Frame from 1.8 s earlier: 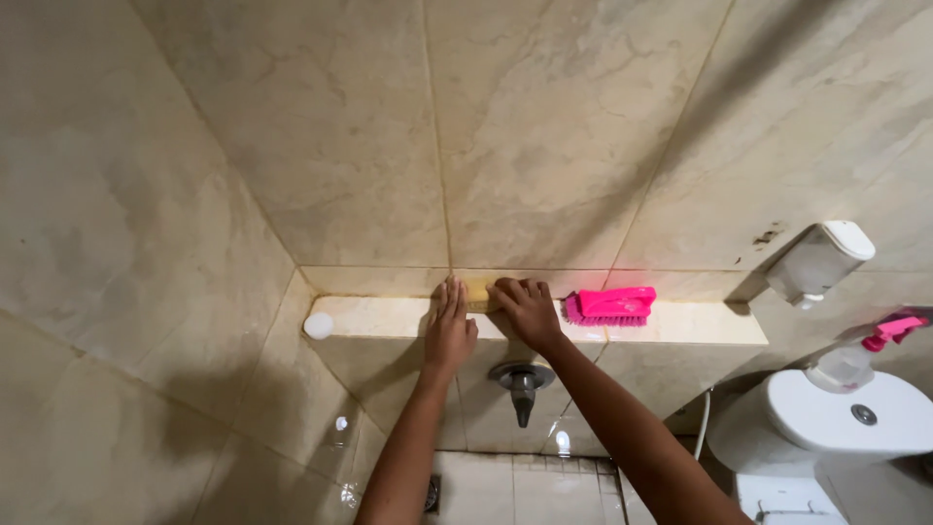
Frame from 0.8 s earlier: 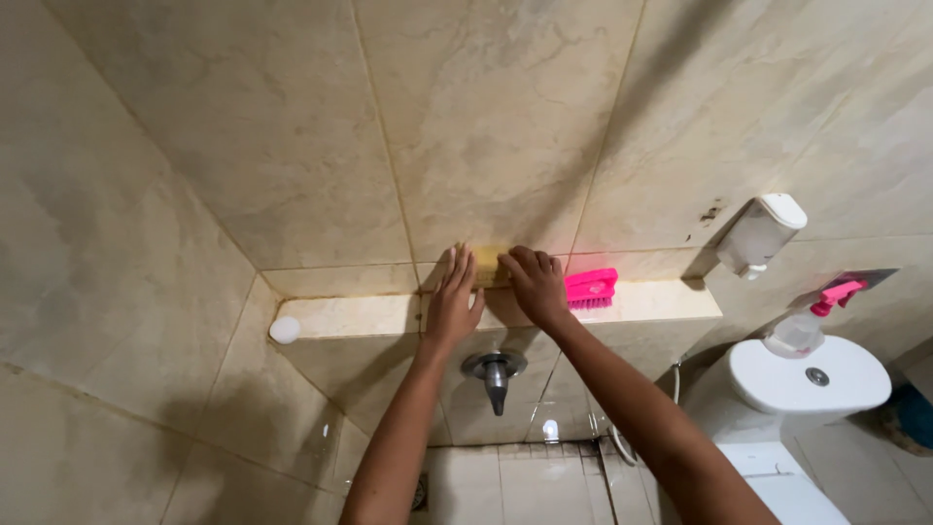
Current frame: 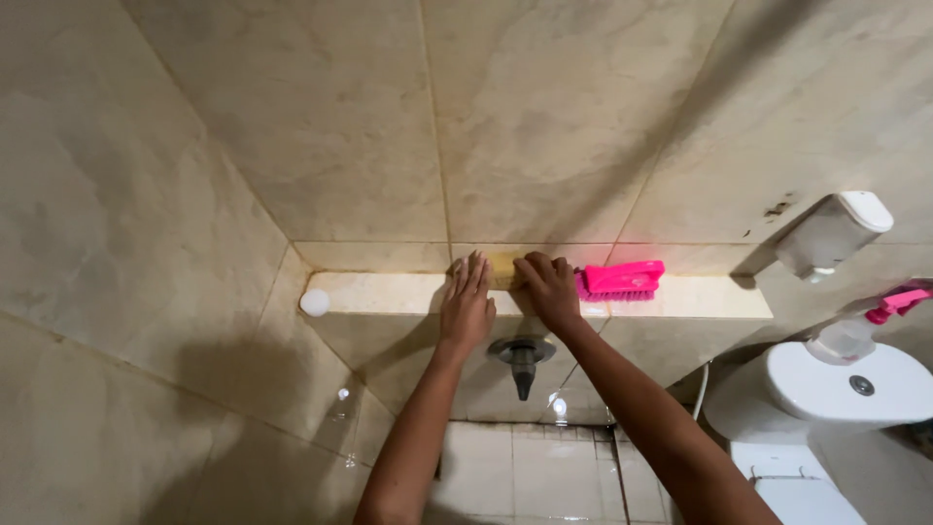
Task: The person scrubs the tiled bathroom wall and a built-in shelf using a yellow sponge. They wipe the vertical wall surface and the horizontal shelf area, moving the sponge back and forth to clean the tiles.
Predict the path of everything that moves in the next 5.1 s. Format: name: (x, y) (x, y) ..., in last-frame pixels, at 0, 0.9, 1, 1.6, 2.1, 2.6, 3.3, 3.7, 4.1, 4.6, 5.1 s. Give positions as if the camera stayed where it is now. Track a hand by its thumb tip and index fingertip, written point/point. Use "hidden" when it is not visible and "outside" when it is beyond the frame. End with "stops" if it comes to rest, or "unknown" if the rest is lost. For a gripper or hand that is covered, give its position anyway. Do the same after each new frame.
yellow sponge: (501, 270) (416, 274) (410, 266) (327, 79) (337, 110) (373, 171) outside outside (272, 5) (280, 129) outside
left hand: (489, 299)/(486, 260) (415, 303)/(397, 263) (414, 295)/(391, 255) (341, 120)/(277, 43) (348, 152)/(293, 79) (378, 200)/(348, 147) outside outside (281, 65)/outside (304, 174)/(243, 115) (115, 40)/outside
right hand: (524, 283)/(518, 259) (439, 286)/(427, 261) (438, 276)/(422, 252) (373, 100)/(340, 53) (385, 137)/(350, 94) (416, 190)/(389, 156) outside outside (340, 52)/outside (331, 146)/(288, 115) (151, 24)/outside

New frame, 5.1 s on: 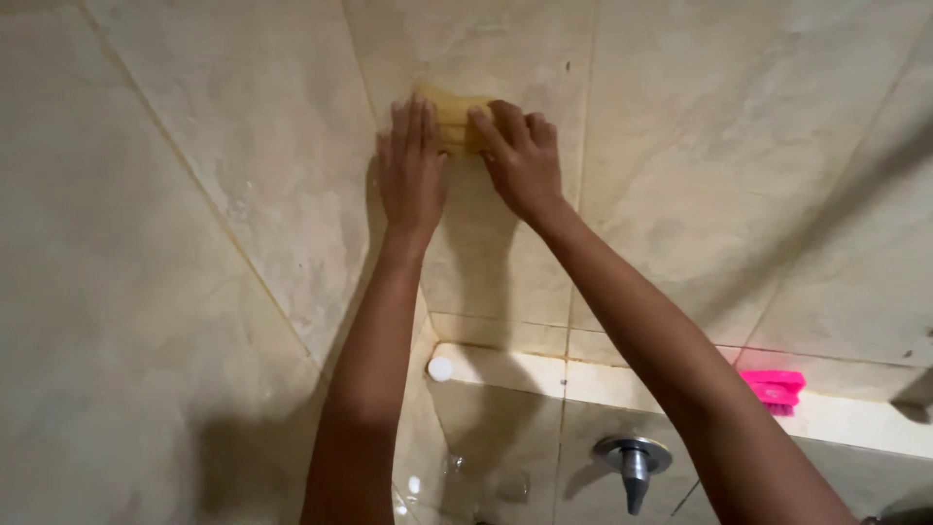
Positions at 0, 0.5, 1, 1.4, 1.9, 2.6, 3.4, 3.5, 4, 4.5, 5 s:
yellow sponge: (455, 122) (421, 206) (468, 199) (498, 172) (510, 308) (532, 214) (520, 341) (519, 351) (484, 345) (444, 335) (472, 355)
left hand: (443, 158)/(430, 103) (411, 231)/(399, 199) (461, 221)/(442, 185) (489, 202)/(474, 153) (503, 330)/(492, 293) (521, 245)/(507, 198) (505, 362)/(505, 331) (507, 374)/(504, 344) (488, 374)/(469, 337) (449, 368)/(431, 328) (474, 387)/(465, 350)
right hand: (484, 151)/(474, 110) (454, 233)/(434, 205) (500, 218)/(480, 193) (535, 195)/(519, 162) (538, 327)/(522, 304) (560, 236)/(549, 209) (547, 366)/(530, 337) (547, 377)/(530, 347) (513, 364)/(497, 340) (467, 349)/(448, 324) (488, 374)/(482, 348)

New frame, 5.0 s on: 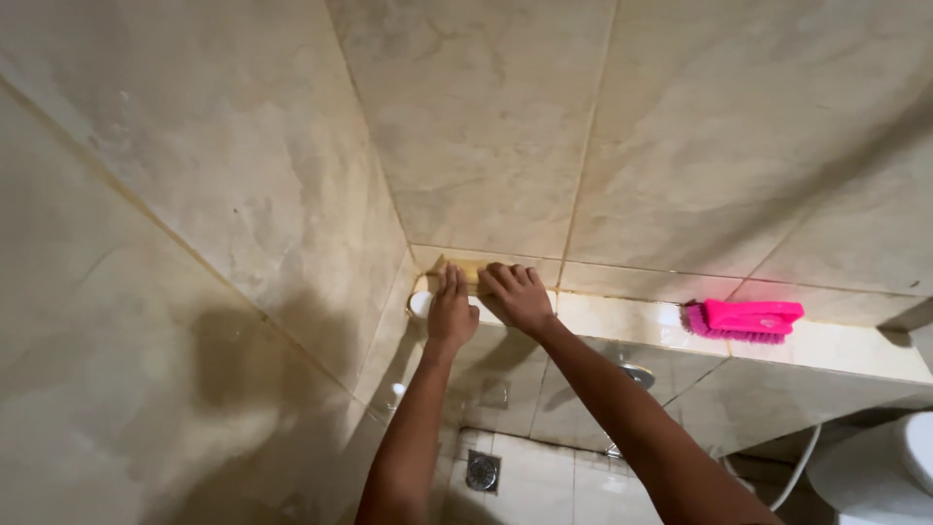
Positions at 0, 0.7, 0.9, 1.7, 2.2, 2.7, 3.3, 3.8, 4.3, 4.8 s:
yellow sponge: (468, 274) (584, 189) (690, 75) (729, 164) outside outside outside outside outside outside
left hand: (470, 306)/(458, 267) (580, 235)/(564, 180) (662, 133)/(664, 47) (700, 201)/(717, 146) outside outside outside outside (753, 8)/outside outside
right hand: (487, 296)/(482, 268) (623, 206)/(611, 178) (726, 97)/(731, 56) (770, 187)/(771, 150) outside outside outside outside outside outside

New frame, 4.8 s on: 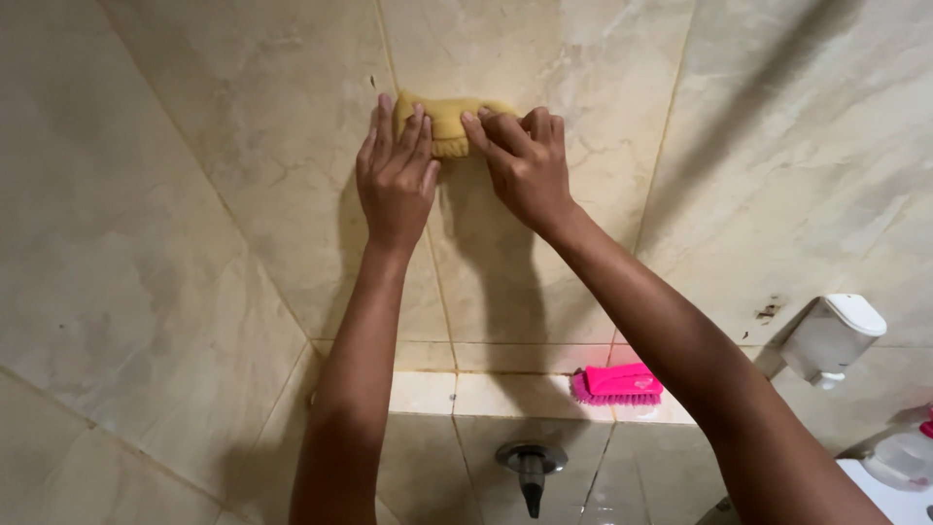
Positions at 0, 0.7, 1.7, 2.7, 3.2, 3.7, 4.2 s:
yellow sponge: (448, 125) (453, 201) (456, 228) (461, 252) (455, 352) (453, 375) (439, 341)
left hand: (435, 159)/(427, 116) (446, 233)/(433, 189) (451, 265)/(444, 218) (454, 284)/(449, 243) (441, 378)/(445, 344) (450, 403)/(446, 367) (451, 370)/(433, 326)
right hand: (490, 141)/(464, 113) (493, 226)/(471, 192) (480, 260)/(465, 230) (491, 274)/(472, 250) (487, 373)/(463, 346) (474, 393)/(460, 368) (472, 350)/(450, 326)

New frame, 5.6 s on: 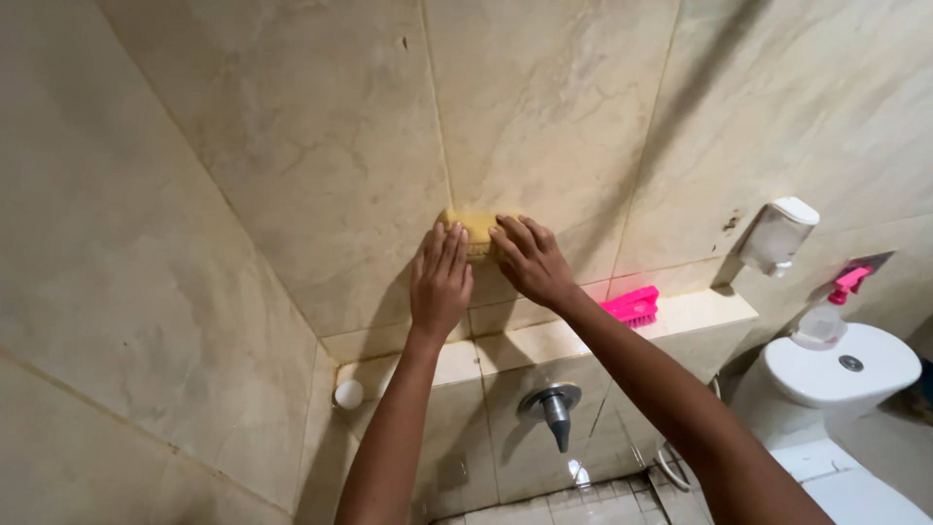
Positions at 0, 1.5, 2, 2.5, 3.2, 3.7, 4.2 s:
yellow sponge: (478, 235) (648, 212) (755, 88) (738, 198) (841, 97) (774, 209) (826, 85)
left hand: (467, 266)/(463, 229) (641, 247)/(638, 203) (741, 119)/(751, 65) (729, 235)/(733, 192) (797, 130)/(829, 84) (754, 244)/(769, 201) (777, 126)/(819, 70)
right hand: (501, 261)/(492, 228) (671, 225)/(660, 207) (772, 105)/(776, 72) (750, 218)/(750, 192) (858, 111)/(866, 73) (782, 227)/(787, 196) (839, 108)/(855, 64)

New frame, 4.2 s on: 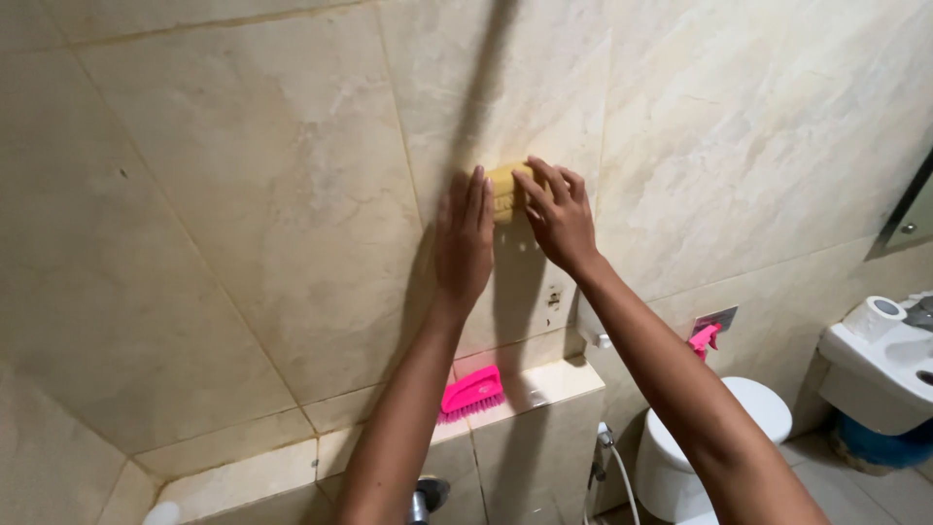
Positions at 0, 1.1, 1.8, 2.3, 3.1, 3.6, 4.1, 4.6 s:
yellow sponge: (504, 191) (405, 214) (344, 320) (266, 254) (165, 321) outside outside outside
left hand: (478, 227)/(486, 181) (379, 243)/(383, 196) (355, 353)/(327, 317) (241, 287)/(234, 242) (152, 352)/(132, 310) outside outside (16, 465)/outside
right hand: (530, 207)/(516, 173) (424, 236)/(420, 203) (372, 327)/(348, 311) (305, 270)/(275, 243) (199, 334)/(167, 314) (51, 279)/outside outside (33, 441)/outside

